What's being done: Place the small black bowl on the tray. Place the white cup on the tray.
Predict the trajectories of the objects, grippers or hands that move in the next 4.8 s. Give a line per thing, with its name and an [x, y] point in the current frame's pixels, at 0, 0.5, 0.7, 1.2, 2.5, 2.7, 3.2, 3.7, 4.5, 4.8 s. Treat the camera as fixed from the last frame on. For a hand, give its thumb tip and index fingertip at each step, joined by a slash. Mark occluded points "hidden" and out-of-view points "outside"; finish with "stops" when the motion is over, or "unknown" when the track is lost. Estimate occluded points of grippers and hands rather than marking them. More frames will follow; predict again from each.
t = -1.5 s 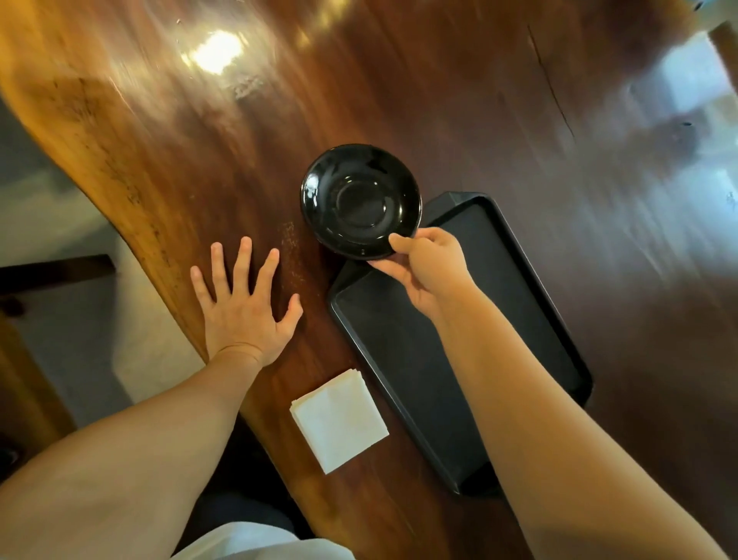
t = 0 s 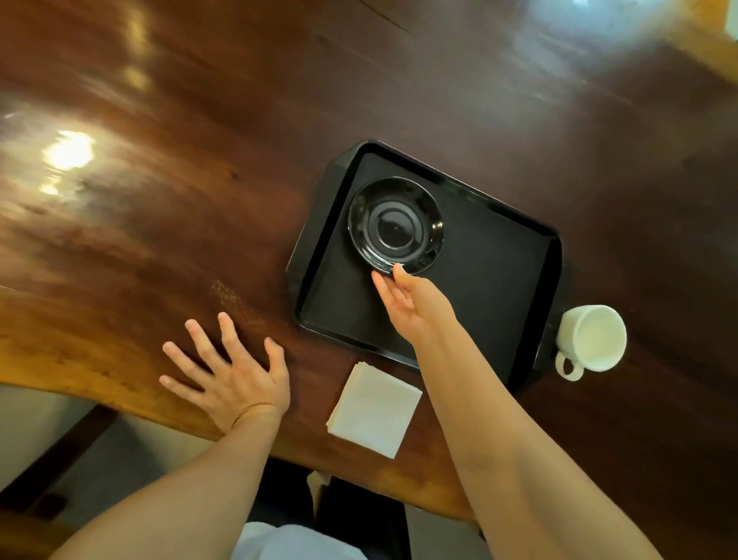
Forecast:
white cup: [593, 338] [593, 338] [593, 338] [605, 346] [605, 342] [610, 348] [608, 320] [565, 285] [515, 269] [514, 269]
right hand: [392, 271]/[389, 267] [391, 289]/[385, 283] [418, 299]/[410, 292] [563, 375]/[575, 376] [594, 355]/[577, 360] [600, 358]/[579, 363] [587, 335]/[575, 337] [548, 308]/[543, 309] [506, 289]/[502, 295] [500, 288]/[501, 298]

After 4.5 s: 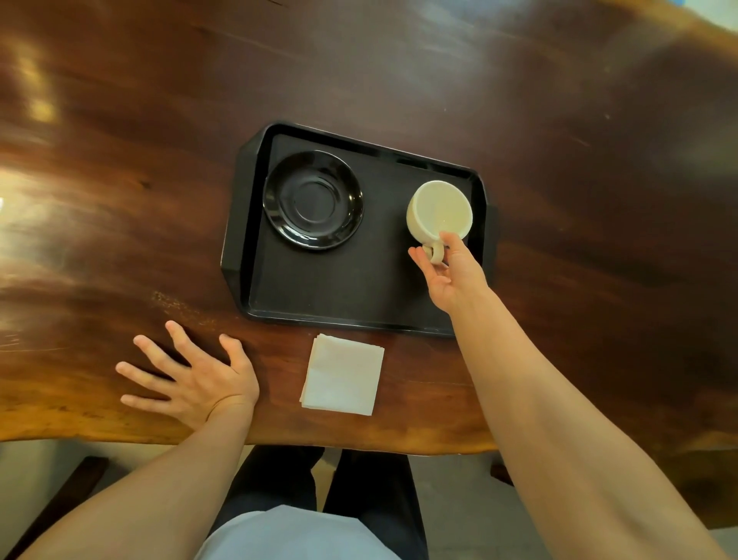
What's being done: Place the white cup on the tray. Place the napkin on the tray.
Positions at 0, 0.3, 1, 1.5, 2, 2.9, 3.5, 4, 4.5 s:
folded white napkin: [343, 375] [343, 375] [343, 375] [342, 375] [331, 383] [375, 279] [372, 287] stops
left hand: [221, 340]/[169, 330] [221, 339]/[169, 329] [221, 338]/[169, 329] [222, 339]/[170, 329] [223, 338]/[170, 329] [222, 339]/[169, 331] [222, 339]/[168, 331] [221, 339]/[166, 331] [287, 339]/[227, 349]
right hand: [434, 234]/[436, 241] [430, 235]/[434, 244] [414, 308]/[411, 304] [344, 377]/[364, 343] [339, 380]/[349, 352] [403, 264]/[395, 258] [397, 269]/[397, 264] [401, 283]/[407, 275] [448, 273]/[449, 273]

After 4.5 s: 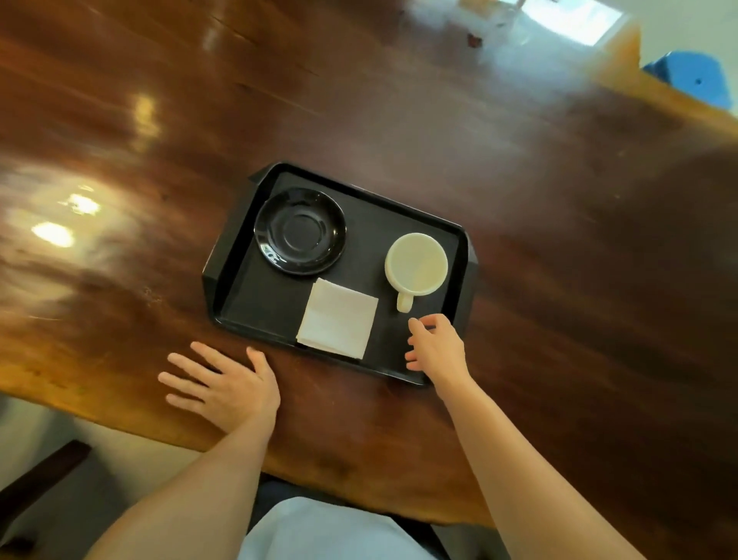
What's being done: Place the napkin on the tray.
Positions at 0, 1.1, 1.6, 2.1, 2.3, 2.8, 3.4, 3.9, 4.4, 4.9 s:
small black bowl: [300, 231] [300, 231] [300, 231] [300, 231] [300, 231] [301, 230] [309, 199] [306, 207] stops
white cup: [415, 266] [433, 247] [452, 236] stops
folded white napkin: [338, 319] [338, 319] [338, 319] [338, 319] [338, 319] [338, 319] [338, 319] [338, 319] [333, 317] [342, 304]
left hand: [252, 354]/[195, 352] [266, 350]/[209, 344] unknown
right hand: [414, 318]/[419, 319] [421, 271]/[405, 282] [443, 265]/[441, 274] [382, 275]/[374, 280] [338, 267]/[332, 272] [318, 271]/[308, 278] [323, 240]/[319, 245] [366, 287]/[375, 278] [360, 303]/[365, 302] [373, 307]/[371, 309]

